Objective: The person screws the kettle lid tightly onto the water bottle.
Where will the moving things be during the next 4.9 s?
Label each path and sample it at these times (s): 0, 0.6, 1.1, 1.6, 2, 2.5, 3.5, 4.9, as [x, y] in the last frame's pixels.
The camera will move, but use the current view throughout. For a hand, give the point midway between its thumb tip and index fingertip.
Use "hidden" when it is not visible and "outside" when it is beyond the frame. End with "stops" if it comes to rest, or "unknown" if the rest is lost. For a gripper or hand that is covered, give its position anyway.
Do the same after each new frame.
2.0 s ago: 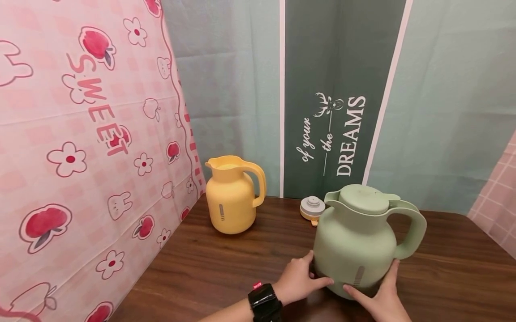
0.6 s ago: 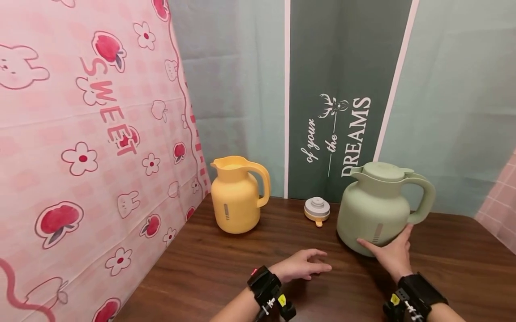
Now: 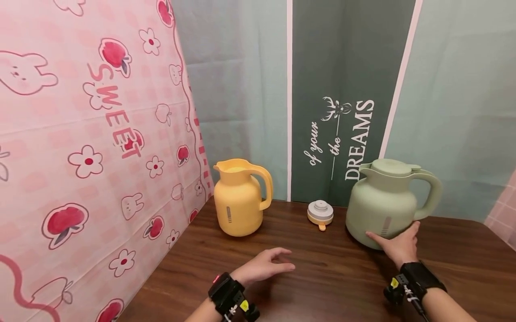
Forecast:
yellow thermos kettle: [238, 199] [238, 199] [238, 199] [238, 199] [238, 199] [238, 199] [247, 209] [280, 233]
left hand: [299, 264] [272, 262] [250, 252] [222, 220] [225, 212] [227, 191] [242, 198] [274, 223]
right hand: [404, 226] [407, 222] [400, 222] [351, 220] [312, 224] [289, 228] [293, 238] [316, 241]

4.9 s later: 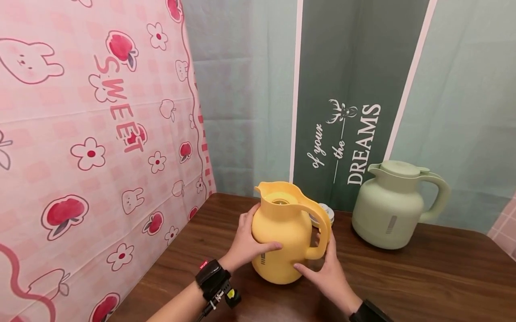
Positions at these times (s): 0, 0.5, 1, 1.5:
yellow thermos kettle: [281, 234] [293, 245] [304, 254] [313, 264]
left hand: [275, 224] [287, 235] [295, 249] [301, 264]
right hand: [317, 244] [330, 254] [345, 264] [353, 279]

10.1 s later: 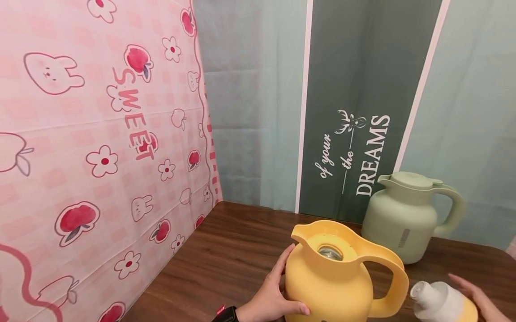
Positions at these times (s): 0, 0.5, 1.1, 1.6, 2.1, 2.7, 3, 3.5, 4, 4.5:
yellow and white kettle lid: [444, 304] [443, 243] [376, 207] [342, 230] [333, 235] stops
right hand: [456, 298] [464, 236] [388, 200] [343, 229] [337, 241] [330, 245] [330, 245] [334, 241] [326, 243] [325, 236]

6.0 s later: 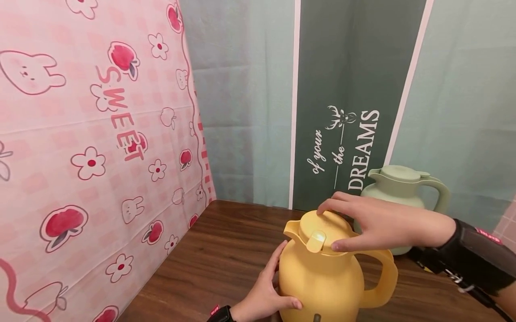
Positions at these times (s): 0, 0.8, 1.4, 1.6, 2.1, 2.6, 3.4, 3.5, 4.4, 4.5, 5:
right hand: [330, 234] [339, 240] [327, 238] [324, 236] [328, 237] [326, 233] [325, 233] [323, 234] [316, 237] [314, 235] [319, 232]

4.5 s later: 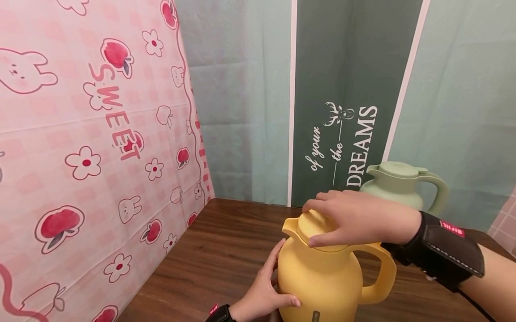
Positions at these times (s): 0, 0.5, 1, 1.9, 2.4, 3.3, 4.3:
right hand: [312, 234] [317, 230] [314, 227] [313, 234] [325, 239] [314, 235] [316, 235]

